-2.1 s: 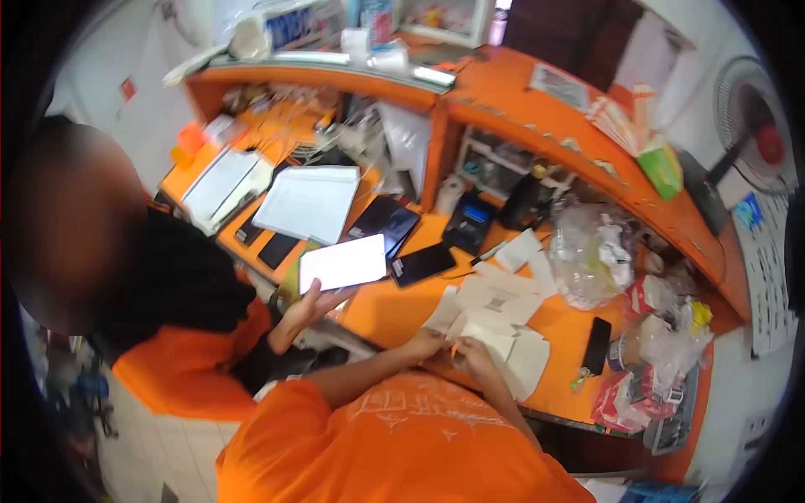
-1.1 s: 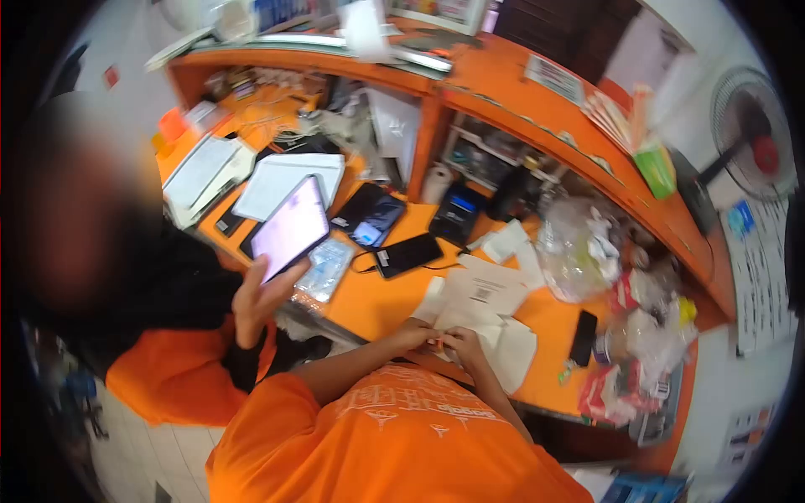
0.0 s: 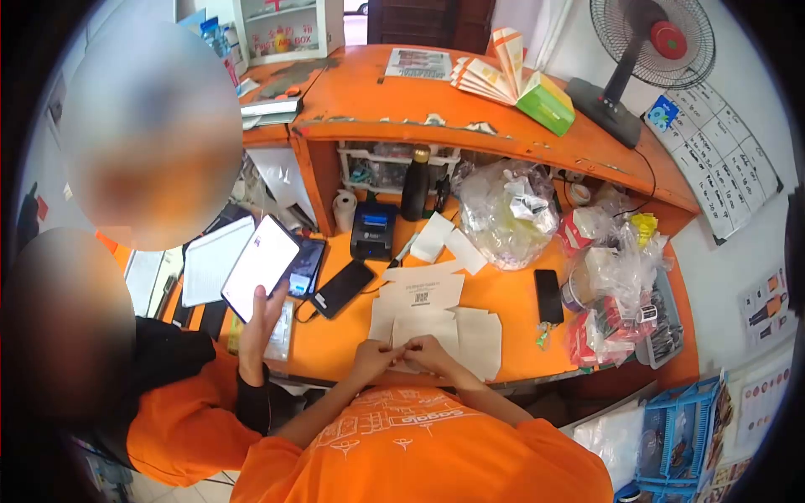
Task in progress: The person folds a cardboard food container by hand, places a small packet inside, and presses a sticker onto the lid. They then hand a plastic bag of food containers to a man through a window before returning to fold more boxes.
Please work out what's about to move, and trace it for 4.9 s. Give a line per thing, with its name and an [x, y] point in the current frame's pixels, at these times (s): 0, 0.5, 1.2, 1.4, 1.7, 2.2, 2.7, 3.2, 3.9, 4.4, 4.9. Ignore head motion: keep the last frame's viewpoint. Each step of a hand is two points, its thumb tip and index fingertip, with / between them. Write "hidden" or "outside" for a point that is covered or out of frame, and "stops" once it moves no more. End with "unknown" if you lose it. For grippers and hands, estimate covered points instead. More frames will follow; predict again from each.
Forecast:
folding cardboard food box with QR code: [420, 317] [422, 318] [416, 316] [418, 316] [425, 318] [396, 306] [404, 302] [392, 326] stops
left hand: [404, 348]/[394, 359] [397, 348]/[387, 352] [399, 350]/[390, 349] [395, 349]/[390, 340] [396, 359]/[392, 352] [379, 339]/[376, 332] [388, 324]/[377, 314] [412, 330]/[405, 329] [407, 344]/[405, 348] [413, 338]/[414, 341] [417, 345]/[416, 345]
right hand: [403, 353]/[402, 352] [403, 352]/[400, 349] [406, 350]/[403, 351] [404, 348]/[402, 351] [406, 349]/[405, 350] [445, 317]/[460, 297] [438, 322]/[439, 312] [437, 330]/[434, 334] [425, 342]/[427, 341] [424, 336]/[421, 338] [420, 344]/[418, 344]

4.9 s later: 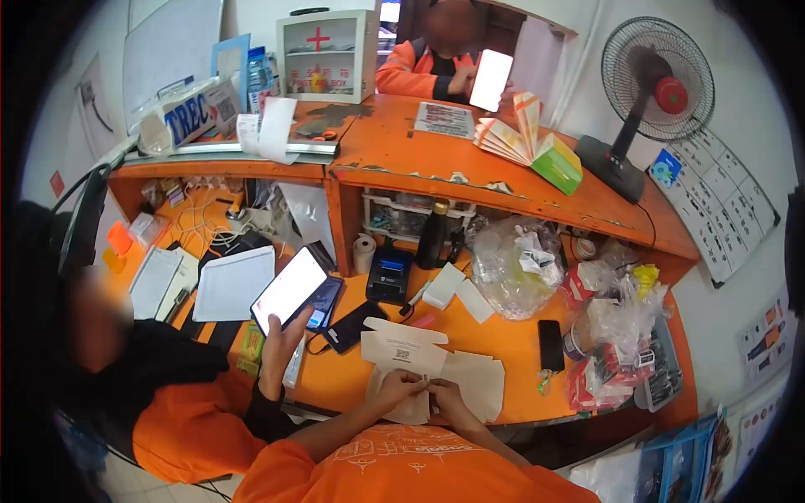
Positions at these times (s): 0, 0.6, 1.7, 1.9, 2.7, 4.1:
folding cardboard food box with QR code: [402, 367] [403, 365] [411, 360] [442, 356] [446, 365] [413, 355]
plastic bag of red and white food containers: [624, 366] [624, 366] [624, 366] [624, 366] [624, 366] [602, 379]
plastic bag with red food container: [591, 387] [591, 387] [591, 387] [591, 387] [602, 370] [537, 393]
left hand: [424, 384]/[423, 385] [420, 381]/[422, 382] [431, 378]/[430, 381] [456, 417]/[452, 392] [467, 403]/[459, 398] [440, 386]/[432, 385]
right hand: [426, 384]/[424, 384] [428, 384]/[425, 385] [433, 393]/[432, 391] [454, 391]/[453, 391] [655, 355]/[661, 352] [613, 378]/[628, 369]

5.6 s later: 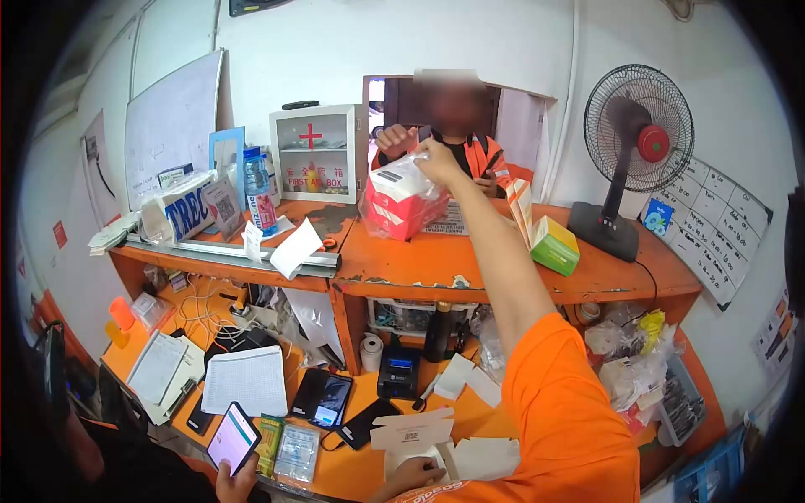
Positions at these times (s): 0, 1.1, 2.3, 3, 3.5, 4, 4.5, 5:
folding cardboard food box with QR code: [413, 448] [422, 452] [413, 448] [417, 452] [414, 446] [422, 445] [424, 453] [433, 479]
plastic bag of red and white food containers: [402, 199] [422, 167] hidden hidden hidden hidden hidden hidden
left hand: [441, 469]/[433, 474] [434, 484]/[427, 482] [427, 469]/[424, 474] [438, 478]/[432, 479] [438, 479]/[435, 473] [403, 452]/[381, 431] [398, 434]/[397, 420] [402, 451]/[404, 422]
right hand: [412, 163]/[417, 152] [559, 256]/[575, 220] [441, 468]/[445, 473] [440, 478]/[437, 479] [443, 474]/[441, 475] [444, 472]/[448, 476] [466, 423]/[463, 405] [469, 437]/[457, 420]

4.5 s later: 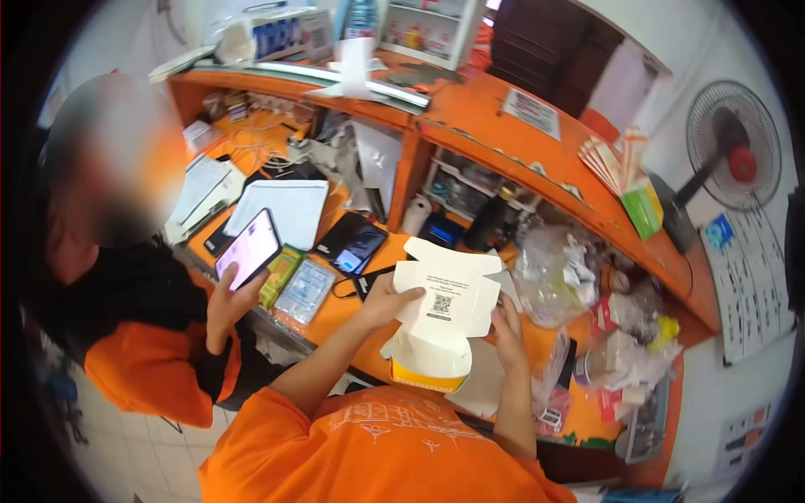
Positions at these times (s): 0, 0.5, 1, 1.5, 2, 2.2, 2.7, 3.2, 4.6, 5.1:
folding cardboard food box with QR code: [438, 324] [439, 353] [436, 379] [438, 380] [451, 363] [452, 359] [455, 336] [451, 346] [452, 354] [448, 359]
left hand: [424, 292]/[427, 278] [424, 307]/[438, 278] [434, 324]/[437, 318] [454, 330]/[435, 332] [440, 315]/[445, 302] [448, 308]/[455, 298] [443, 272]/[455, 282] [447, 290]/[440, 293] [453, 323]/[456, 312] [444, 320]/[446, 314]
right hand: [491, 309]/[493, 292] [489, 323]/[486, 300] [484, 336]/[479, 319] [478, 334]/[480, 342] [506, 332]/[507, 321] [507, 319]/[508, 308] [523, 302]/[513, 282] [493, 307]/[488, 311] [469, 318]/[466, 313] [460, 321]/[457, 316]

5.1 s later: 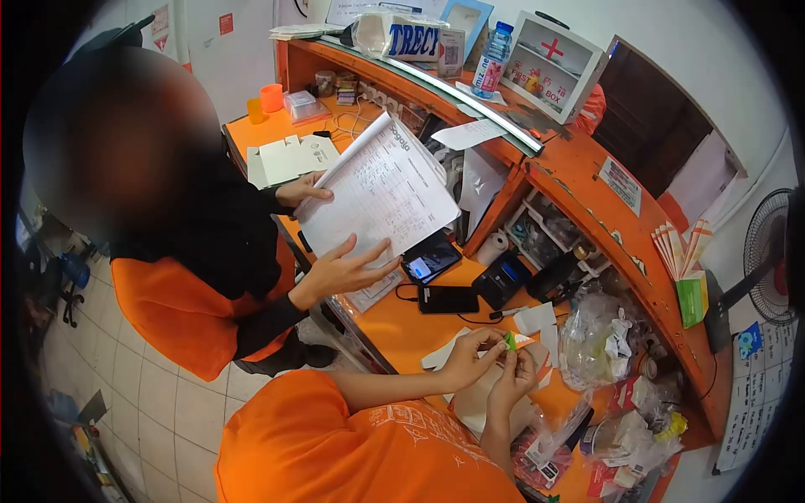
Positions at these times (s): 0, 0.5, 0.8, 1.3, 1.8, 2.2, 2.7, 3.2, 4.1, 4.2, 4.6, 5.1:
folding cardboard food box with QR code: [491, 382] [484, 382] [483, 380] [473, 381] [473, 378] [474, 386] [473, 390] [476, 389] stops
left hand: [501, 346]/[504, 341] [496, 345]/[497, 342] [492, 347]/[491, 347] [482, 351]/[480, 350] [485, 352]/[481, 353] [489, 358]/[491, 336] [481, 366]/[493, 349] [480, 365]/[491, 349] [485, 361]/[488, 350] [486, 358]/[489, 347] [486, 366]/[502, 350] [481, 365]/[497, 348]
right hand: [512, 352]/[511, 347] [502, 354]/[502, 345] [498, 355]/[497, 347] [491, 359]/[488, 354] [489, 355]/[487, 355] [481, 360]/[481, 361] [480, 363]/[483, 366] [480, 362]/[481, 364] [486, 361]/[484, 358] [484, 362]/[484, 359] [489, 363]/[490, 364] [492, 362]/[489, 363]

